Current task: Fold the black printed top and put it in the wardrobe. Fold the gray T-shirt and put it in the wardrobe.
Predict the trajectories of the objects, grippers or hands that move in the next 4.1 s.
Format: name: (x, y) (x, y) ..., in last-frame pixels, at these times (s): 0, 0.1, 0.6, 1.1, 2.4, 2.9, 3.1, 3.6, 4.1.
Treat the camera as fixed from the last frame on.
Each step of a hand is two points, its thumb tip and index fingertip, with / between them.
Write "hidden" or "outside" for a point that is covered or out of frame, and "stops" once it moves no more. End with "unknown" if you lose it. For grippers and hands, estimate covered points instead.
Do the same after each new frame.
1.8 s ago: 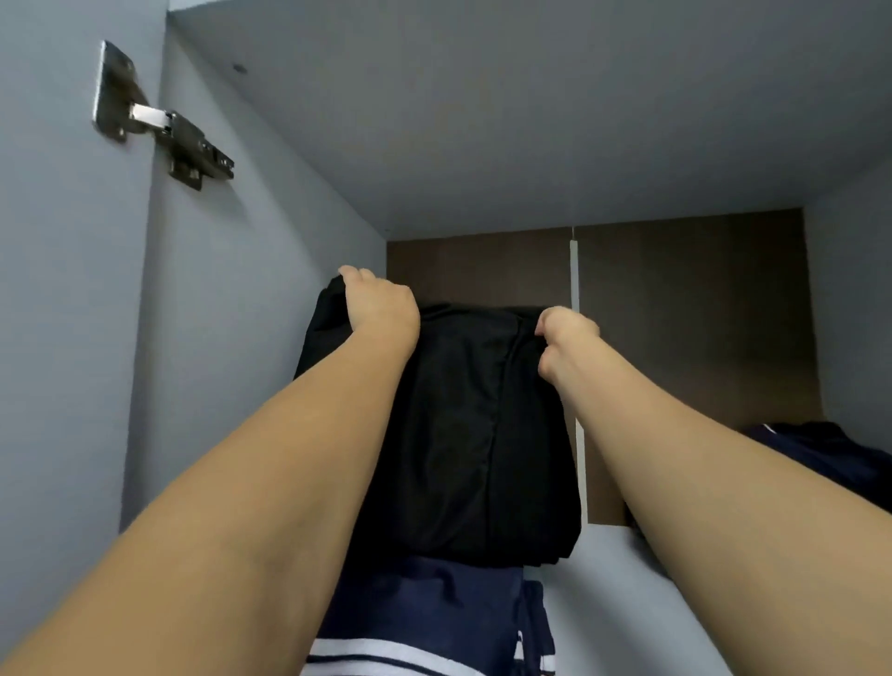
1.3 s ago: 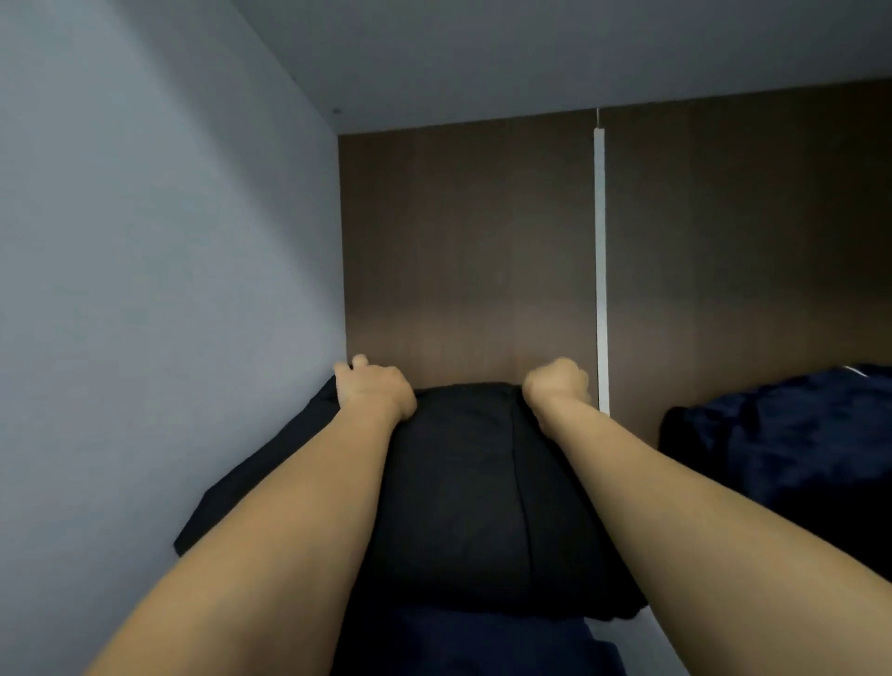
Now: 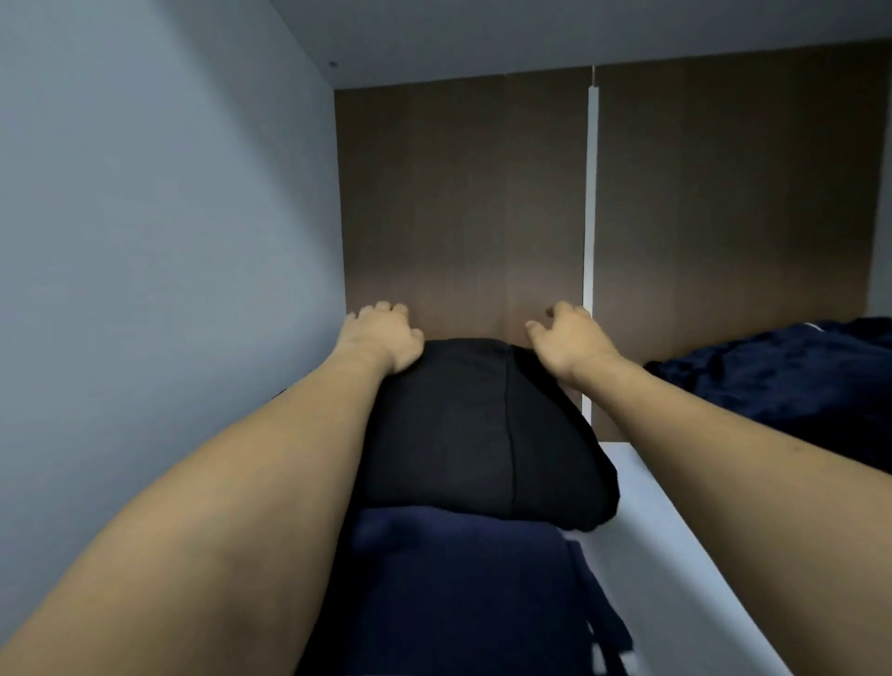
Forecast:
left hand: (412, 327)/(396, 315) (428, 323)/(410, 301) (601, 370)/(566, 296) unknown
right hand: (531, 316)/(551, 309) (547, 319)/(565, 305) (852, 397)/(838, 324) unknown

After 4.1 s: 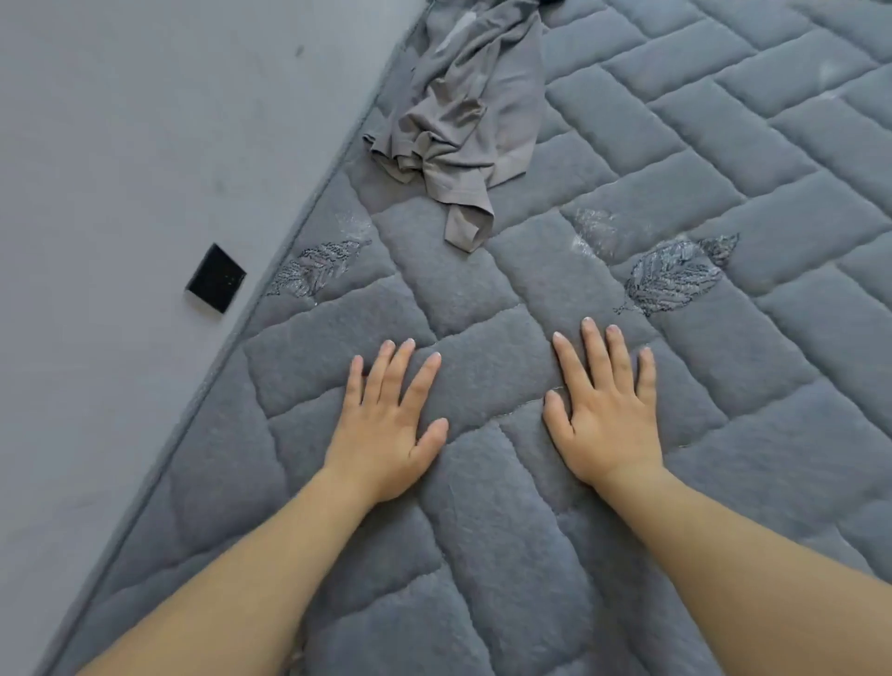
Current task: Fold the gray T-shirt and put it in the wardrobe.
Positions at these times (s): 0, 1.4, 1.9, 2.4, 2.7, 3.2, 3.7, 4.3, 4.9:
gray printed T-shirt: (463, 105) (443, 304) outside outside outside outside outside outside outside
left hand: (443, 420)/(432, 356) (454, 468)/(454, 450) outside outside outside outside outside (642, 668)/(599, 546) outside/(590, 544)
right hand: (557, 395)/(565, 343) (588, 427)/(601, 374) outside/(586, 644) (354, 656)/(353, 618) outside outside outside outside outside

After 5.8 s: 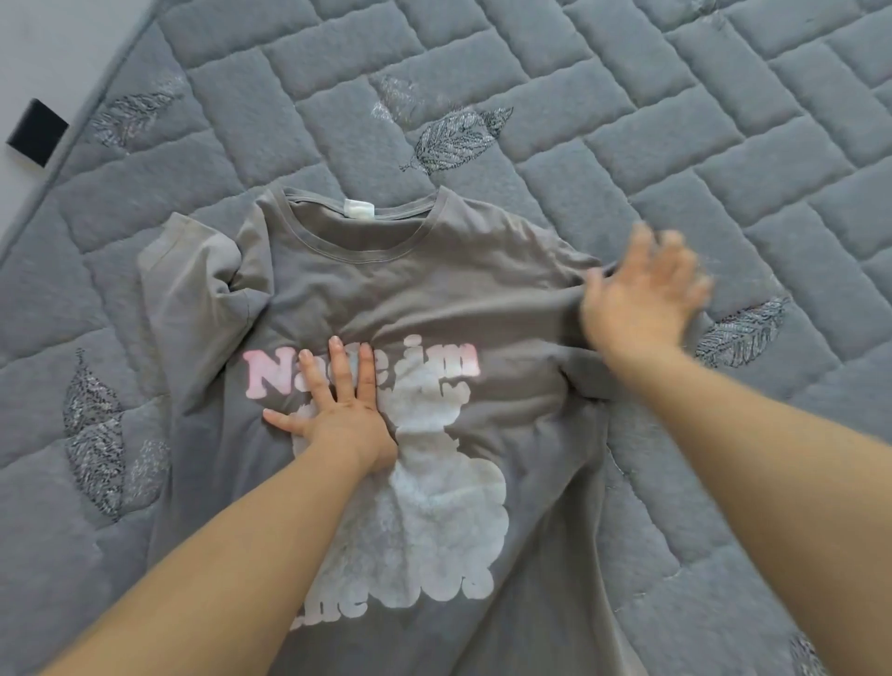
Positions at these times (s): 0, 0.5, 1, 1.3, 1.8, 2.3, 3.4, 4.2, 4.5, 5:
gray printed T-shirt: (411, 481) (372, 470) (369, 468) (350, 460) (371, 411) (371, 375) (382, 471) (346, 509) (314, 489) (337, 510)
left hand: (375, 440)/(349, 343) (284, 385)/(254, 325) (190, 276)/(180, 283) (6, 335)/outside (316, 221)/(283, 186) (289, 228)/(282, 219) (300, 371)/(293, 330) (75, 396)/(53, 422) (90, 383)/(96, 380) (280, 399)/(286, 381)
right hand: (597, 273)/(647, 234) (441, 347)/(465, 299) (355, 336)/(368, 282) (357, 336)/(369, 280) (428, 212)/(462, 176) (438, 226)/(448, 204) (475, 363)/(477, 319) (257, 314)/(254, 296) (168, 284)/(169, 261) (381, 235)/(387, 221)

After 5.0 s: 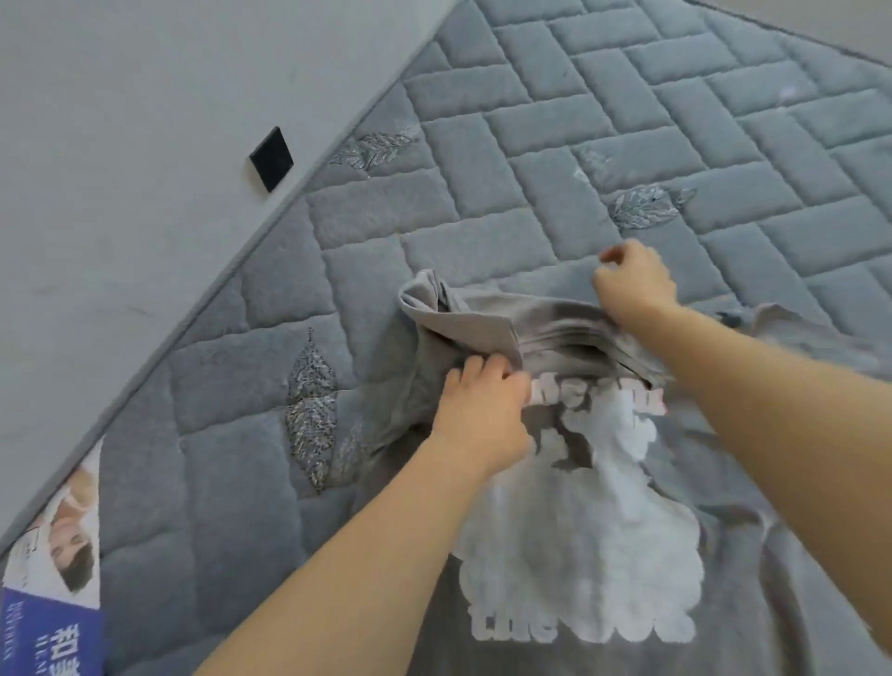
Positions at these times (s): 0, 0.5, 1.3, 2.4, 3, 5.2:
gray printed T-shirt: (571, 516) (598, 501) (626, 512) (654, 539) (737, 580) outside
left hand: (517, 400)/(521, 385) (617, 375)/(609, 326) (641, 391)/(623, 341) (656, 388)/(626, 339) outside outside
right hand: (605, 273)/(602, 263) (733, 406)/(760, 373) (731, 406)/(764, 372) (868, 475)/(883, 481) (855, 518)/(875, 528) outside

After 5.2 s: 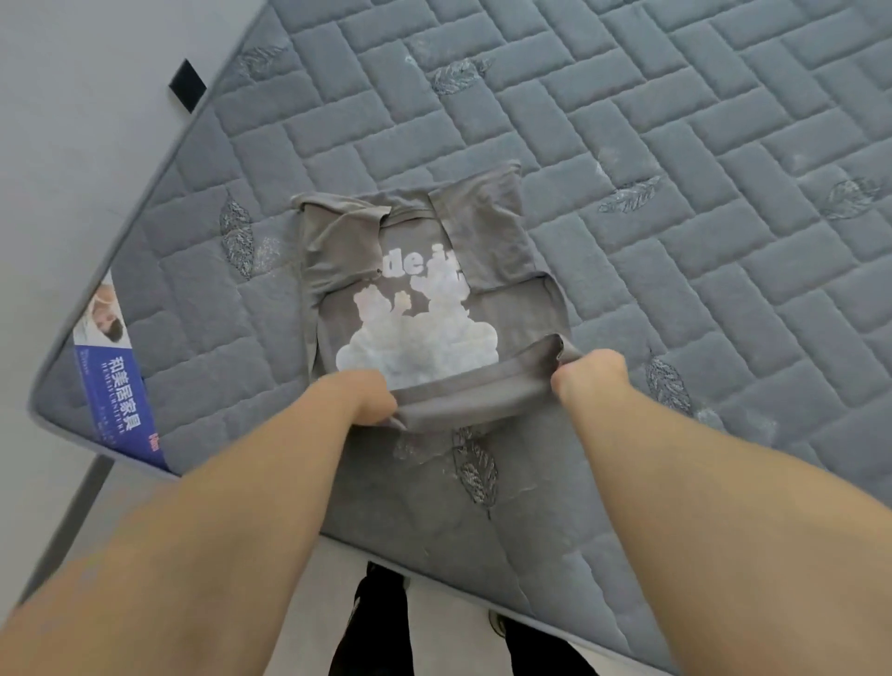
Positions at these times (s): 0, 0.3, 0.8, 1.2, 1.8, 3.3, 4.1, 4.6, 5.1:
gray printed T-shirt: (432, 314) (435, 259) (406, 285) (393, 283) (377, 274) (203, 145) (405, 313) (397, 323) (418, 331)
left hand: (379, 403)/(374, 406) (340, 192)/(332, 167) (312, 274)/(299, 280) (309, 296)/(304, 301) (267, 274)/(266, 286) (227, 231)/(224, 228) (336, 332)/(337, 330) (316, 299)/(304, 307) (395, 215)/(387, 218)
right hand: (552, 369)/(566, 375) (549, 170)/(541, 173) (395, 256)/(405, 230) (342, 219)/(348, 215) (320, 200)/(323, 191) (321, 78)/(343, 61) (420, 212)/(422, 217) (408, 213)/(426, 230) (471, 264)/(489, 279)

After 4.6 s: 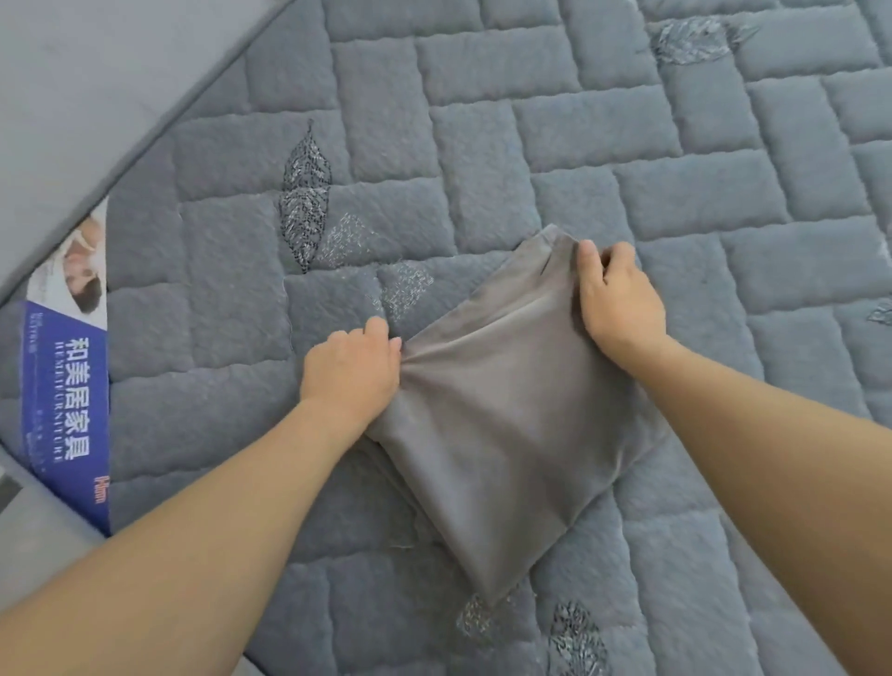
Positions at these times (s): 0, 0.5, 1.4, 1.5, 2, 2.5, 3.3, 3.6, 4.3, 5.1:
gray printed T-shirt: (513, 411) (537, 426) (511, 423) (496, 425) hidden hidden hidden hidden hidden hidden
left hand: (398, 335)/(375, 338) (550, 235)/(531, 233) (413, 395)/(407, 401) (405, 377)/(412, 401) unknown
right hand: (585, 244)/(596, 274) (659, 354)/(678, 385) (501, 284)/(523, 275) (477, 292)/(496, 280) unknown

